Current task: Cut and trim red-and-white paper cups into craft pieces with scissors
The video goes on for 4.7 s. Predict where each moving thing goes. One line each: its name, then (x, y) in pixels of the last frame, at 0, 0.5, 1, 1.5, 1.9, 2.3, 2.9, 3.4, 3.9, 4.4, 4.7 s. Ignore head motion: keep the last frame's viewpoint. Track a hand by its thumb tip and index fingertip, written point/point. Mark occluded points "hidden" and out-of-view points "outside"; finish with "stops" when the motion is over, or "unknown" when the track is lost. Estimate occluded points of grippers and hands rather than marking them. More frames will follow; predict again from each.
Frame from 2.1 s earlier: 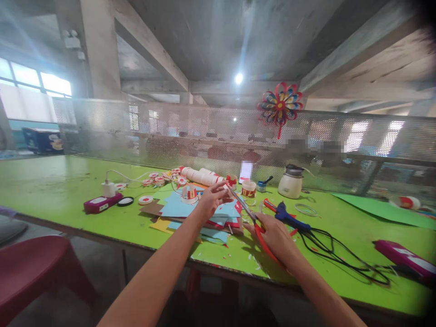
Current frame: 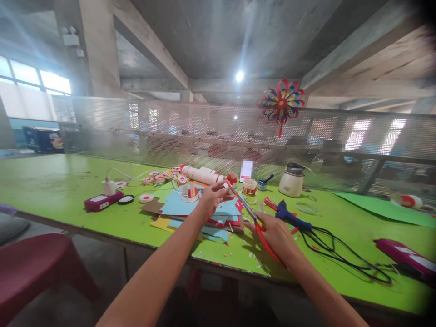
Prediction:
red-handled scissors: (257, 223) (257, 224) (257, 223) (257, 221) (258, 221) (258, 223) (261, 221) (261, 219) (272, 216) (276, 207) (274, 208)
red-and-white paper cup piece: (227, 185) (228, 186) (227, 187) (228, 186) (230, 187) (231, 188) (232, 189) (230, 186) (237, 189) (236, 176) (236, 180)
left hand: (230, 189)/(229, 182) (230, 190)/(228, 182) (230, 189)/(227, 180) (233, 192)/(230, 179) (234, 194)/(233, 181) (234, 193)/(234, 183) (226, 187)/(231, 179) (230, 189)/(226, 182) (238, 191)/(236, 184) (237, 178)/(233, 175) (237, 184)/(239, 178)
right hand: (250, 222)/(250, 218) (249, 221)/(251, 223) (250, 220)/(252, 223) (252, 222)/(251, 215) (253, 223)/(251, 217) (254, 223)/(251, 219) (256, 219)/(254, 214) (257, 220)/(254, 212) (265, 216)/(263, 210) (266, 207)/(264, 199) (268, 215)/(266, 202)

